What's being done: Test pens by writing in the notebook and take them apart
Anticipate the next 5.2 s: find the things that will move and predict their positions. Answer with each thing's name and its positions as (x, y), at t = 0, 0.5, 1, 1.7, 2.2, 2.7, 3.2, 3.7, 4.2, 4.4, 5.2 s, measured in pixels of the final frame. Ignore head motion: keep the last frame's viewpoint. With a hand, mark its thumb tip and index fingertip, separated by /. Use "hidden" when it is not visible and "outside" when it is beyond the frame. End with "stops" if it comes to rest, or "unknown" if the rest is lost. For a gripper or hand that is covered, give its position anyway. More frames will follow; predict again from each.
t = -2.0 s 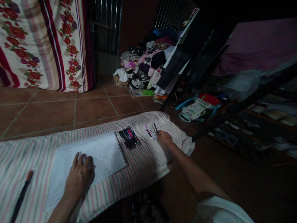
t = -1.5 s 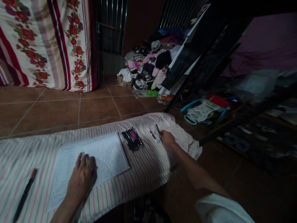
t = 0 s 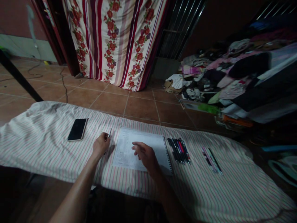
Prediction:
black pen barrel: (108, 141) (125, 144) (129, 145) (131, 147) stops
orange pen cap: (110, 131) (133, 138) (135, 139) (139, 141) (138, 143) stops
left hand: (109, 139)/(110, 138) (127, 145)/(129, 143) (133, 145)/(136, 145) (134, 146)/(136, 144) (134, 147)/(133, 146) (134, 147)/(134, 146) (133, 148)/(133, 148) (132, 148)/(131, 148) (134, 148)/(133, 148) (134, 148)/(136, 148) (132, 148)/(135, 147)
right hand: (135, 146)/(132, 144) (132, 135)/(133, 140) (137, 138)/(136, 141) (140, 140)/(139, 138) (140, 141)/(140, 141) (140, 140)/(140, 142) (140, 139)/(140, 143) (141, 142)/(140, 140) stops

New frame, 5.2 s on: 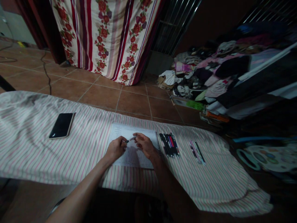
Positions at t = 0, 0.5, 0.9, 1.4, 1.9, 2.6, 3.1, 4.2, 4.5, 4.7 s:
black pen barrel: (123, 144) (122, 145) (117, 146) (116, 148) (118, 147) (119, 147) (121, 147) (119, 144) stops
orange pen cap: (134, 138) (134, 138) (135, 136) (141, 138) (142, 136) stops
thin dark pen refill: hidden hidden hidden hidden hidden hidden (133, 146) (139, 142) (139, 143) (138, 145)
left hand: (124, 144)/(127, 143) (125, 145)/(128, 143) (125, 142)/(127, 143) (125, 143)/(126, 144) (125, 144)/(126, 145) (127, 145)/(128, 145) (129, 148)/(130, 144) (127, 146)/(128, 148) (127, 148)/(128, 149) (126, 147)/(128, 145)
right hand: (135, 138)/(134, 135) (137, 136)/(136, 134) (137, 136)/(137, 134) (142, 135)/(143, 135) (145, 135)/(145, 136) (144, 140)/(142, 135) (138, 145)/(134, 144) (146, 147)/(144, 144) (146, 148)/(144, 143) (140, 149)/(138, 146)

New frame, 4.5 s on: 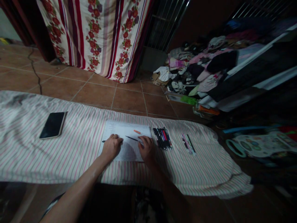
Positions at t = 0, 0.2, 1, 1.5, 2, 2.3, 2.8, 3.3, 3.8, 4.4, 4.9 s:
black pen barrel: (113, 141) (112, 142) (119, 144) (127, 141) (130, 143) (129, 139) (131, 142) (129, 138) (128, 142) (125, 138) (119, 138)
thin dark pen refill: (133, 138) (132, 140) (131, 145) (134, 143) hidden hidden hidden hidden hidden (132, 145) (131, 143)
left hand: (121, 143)/(122, 144) (119, 142)/(122, 140) (125, 146)/(127, 145) (128, 142)/(130, 139) (133, 143)/(134, 138) (132, 140)/(133, 139) (134, 143)/(136, 142) (131, 142)/(132, 141) (131, 143)/(131, 145) (129, 141)/(127, 141) (120, 138)/(119, 139)
right hand: (140, 142)/(137, 138) (134, 143)/(131, 141) (129, 147)/(127, 143) (134, 144)/(132, 143) unknown

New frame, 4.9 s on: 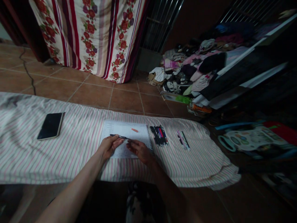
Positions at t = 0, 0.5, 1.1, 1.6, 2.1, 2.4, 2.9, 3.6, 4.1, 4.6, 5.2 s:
black pen barrel: (118, 136) (117, 135) (109, 138) (110, 133) (114, 132) (113, 136) (112, 136) (109, 136) (110, 135) (110, 136) (112, 135)
thin dark pen refill: (129, 140) (125, 138) (111, 137) (117, 140) stops
left hand: (119, 137)/(118, 137) (116, 134)/(118, 135) (113, 136)/(113, 135) (113, 137)/(114, 134) (115, 137)/(117, 136) (112, 137)/(117, 133) (111, 136)/(115, 132) (110, 135)/(113, 131) (109, 136)/(113, 131) (109, 136)/(113, 131) (111, 136)/(114, 133)
right hand: (131, 143)/(129, 142) (126, 140)/(125, 135) (117, 137)/(114, 133) (119, 134)/(120, 124) (127, 135)/(131, 124) (122, 142)/(124, 127) (116, 147)/(117, 133) (115, 148)/(115, 134) (115, 149)/(113, 135) (116, 147)/(126, 130) (114, 147)/(120, 130)

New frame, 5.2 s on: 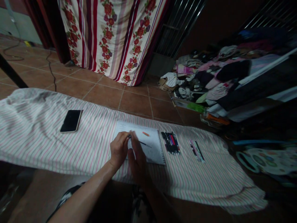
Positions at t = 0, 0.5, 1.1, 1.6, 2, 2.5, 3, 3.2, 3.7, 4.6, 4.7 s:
black pen barrel: (129, 137) (127, 137) (126, 135) (127, 135) (127, 135) (127, 136) (132, 143) (135, 150) (135, 208) outside outside
thin dark pen refill: (143, 144) (143, 144) (142, 142) (142, 141) (143, 140) (148, 135) (179, 155) hidden hidden hidden hidden
left hand: (127, 137)/(130, 135) (126, 137)/(130, 134) (126, 135)/(128, 133) (127, 136)/(129, 133) (127, 136)/(129, 134) (129, 137)/(131, 134) (133, 146)/(134, 141) (135, 156)/(138, 149) (132, 214)/(140, 205) outside outside
right hand: (132, 148)/(138, 133) (138, 147)/(139, 135) (147, 143)/(144, 139) (145, 144)/(143, 142) (145, 142)/(143, 142) (149, 138)/(147, 136) (166, 143)/(164, 141) (198, 160)/(187, 153) unknown

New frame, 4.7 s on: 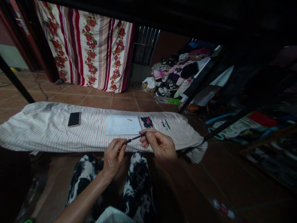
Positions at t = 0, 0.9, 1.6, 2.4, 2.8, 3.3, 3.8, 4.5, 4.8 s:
right hand: (147, 132)/(140, 134) (140, 135)/(134, 139) (139, 136)/(134, 139) (139, 137)/(138, 137) (141, 138)/(137, 137) (140, 138)/(139, 138) (140, 139)/(138, 140) (137, 145)/(135, 146) (137, 145)/(134, 142)

